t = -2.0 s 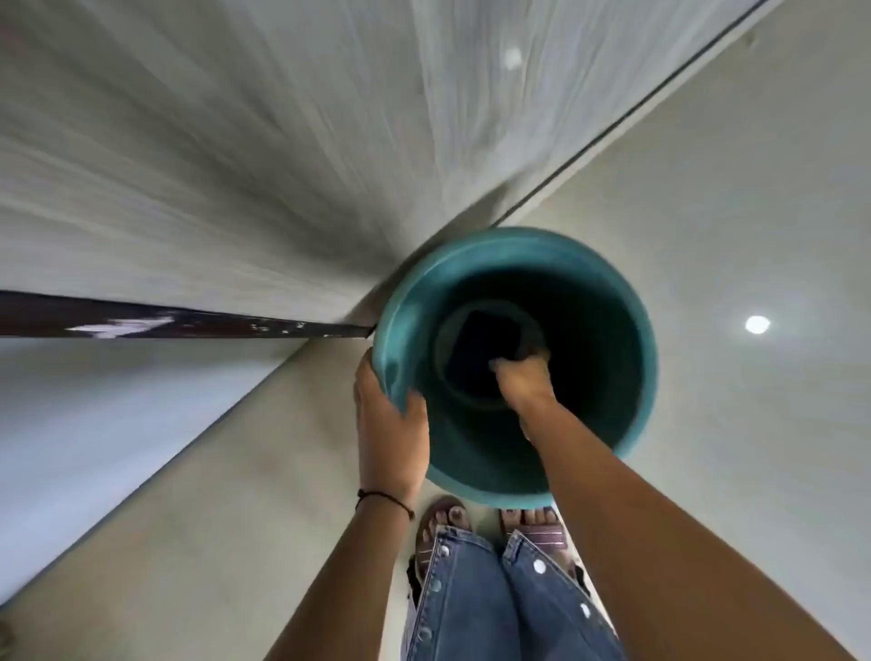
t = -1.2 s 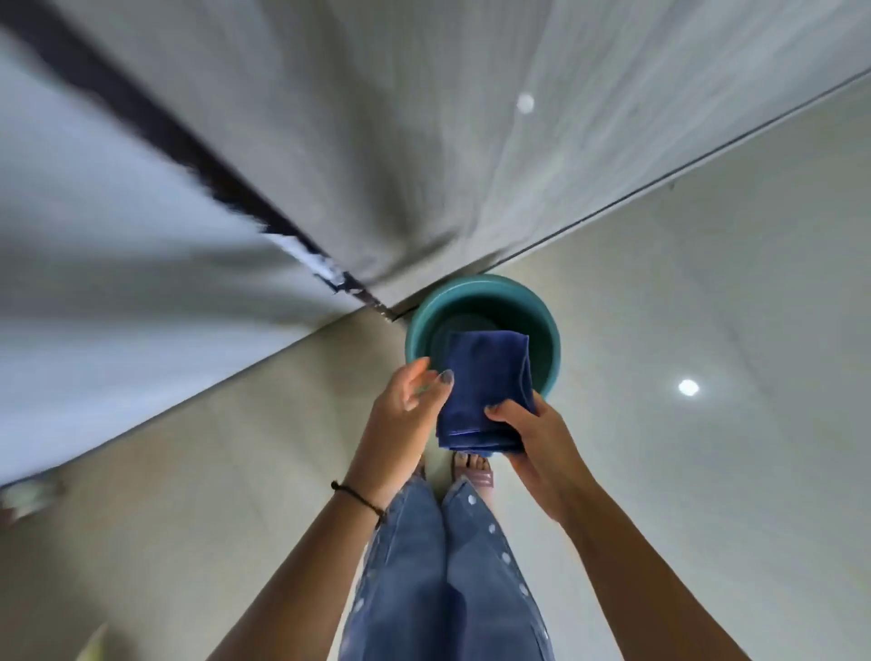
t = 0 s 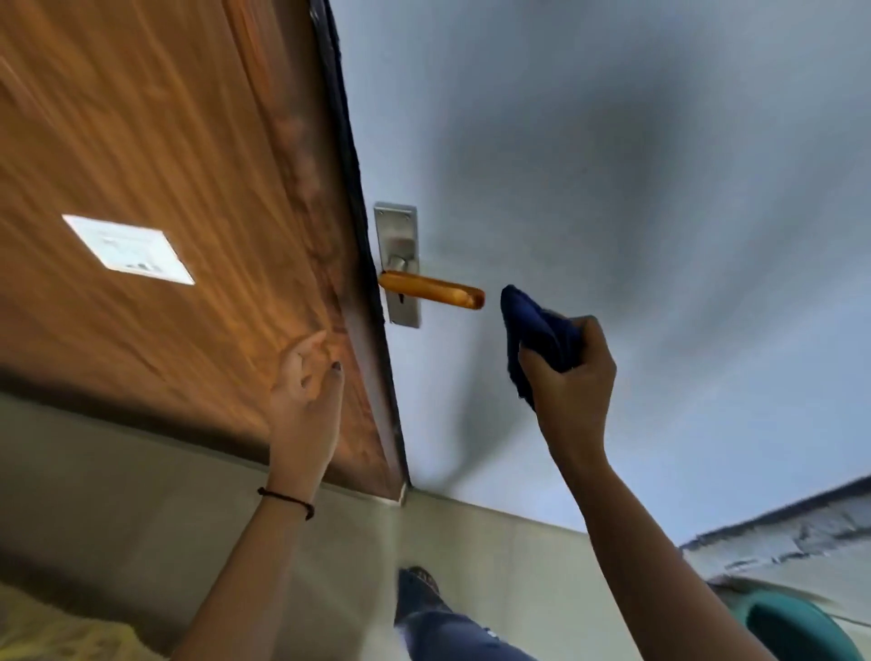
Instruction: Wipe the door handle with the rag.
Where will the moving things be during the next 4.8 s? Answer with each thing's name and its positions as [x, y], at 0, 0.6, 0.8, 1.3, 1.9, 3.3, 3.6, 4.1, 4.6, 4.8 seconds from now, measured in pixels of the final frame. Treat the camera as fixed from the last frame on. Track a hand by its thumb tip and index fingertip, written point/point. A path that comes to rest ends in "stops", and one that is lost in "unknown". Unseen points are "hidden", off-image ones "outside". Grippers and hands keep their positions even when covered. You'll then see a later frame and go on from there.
dark blue rag: [536, 341] [435, 289] [455, 298] [417, 286] [427, 290] [471, 297] [412, 310] [403, 306] [402, 305] [394, 300]
left hand: [335, 361]/[325, 330] [340, 258]/[296, 192] [333, 262]/[289, 191] [330, 262]/[295, 195] [332, 261]/[296, 193] [332, 257]/[295, 191] [333, 256]/[300, 192] [333, 261]/[306, 193] [319, 265]/[296, 194] [314, 266]/[291, 196]
right hand: [522, 349]/[538, 328] [382, 289]/[400, 264] [424, 304]/[425, 268] [382, 297]/[392, 266] [400, 296]/[407, 268] [468, 310]/[482, 282] [426, 315]/[441, 307] [416, 310]/[424, 300] [411, 301]/[416, 301] [394, 294]/[403, 297]

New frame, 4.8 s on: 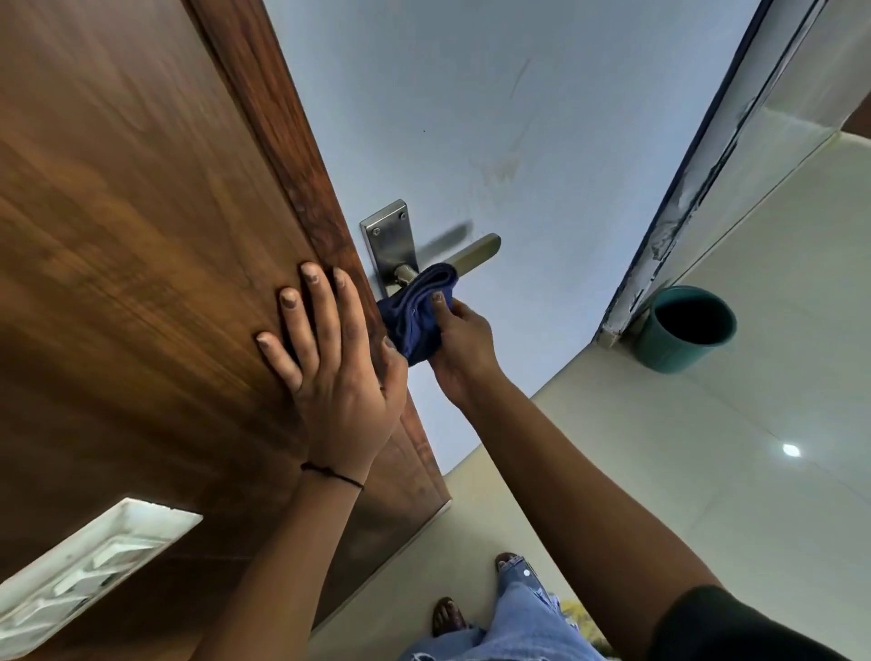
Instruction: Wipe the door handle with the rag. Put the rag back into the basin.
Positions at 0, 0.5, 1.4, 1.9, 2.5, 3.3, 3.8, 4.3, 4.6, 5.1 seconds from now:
dark blue rag: [416, 313] [438, 288] [446, 303] [435, 317] [443, 310] [477, 267] [465, 292] [517, 324] [682, 306] outside
left hand: [378, 333]/[333, 269] [378, 337]/[332, 275] [378, 338]/[338, 279] [379, 339]/[339, 278] [379, 339]/[342, 279] [378, 339]/[344, 278] [375, 339]/[343, 276] [472, 318]/[449, 242] [659, 266]/[661, 280] outside
right hand: [432, 302]/[422, 303] [435, 282]/[440, 269] [462, 289]/[473, 270] [445, 296]/[452, 276] [453, 290]/[459, 270] [483, 258]/[467, 251] [482, 276]/[473, 281] [541, 297]/[515, 299] [726, 290]/[680, 287] outside

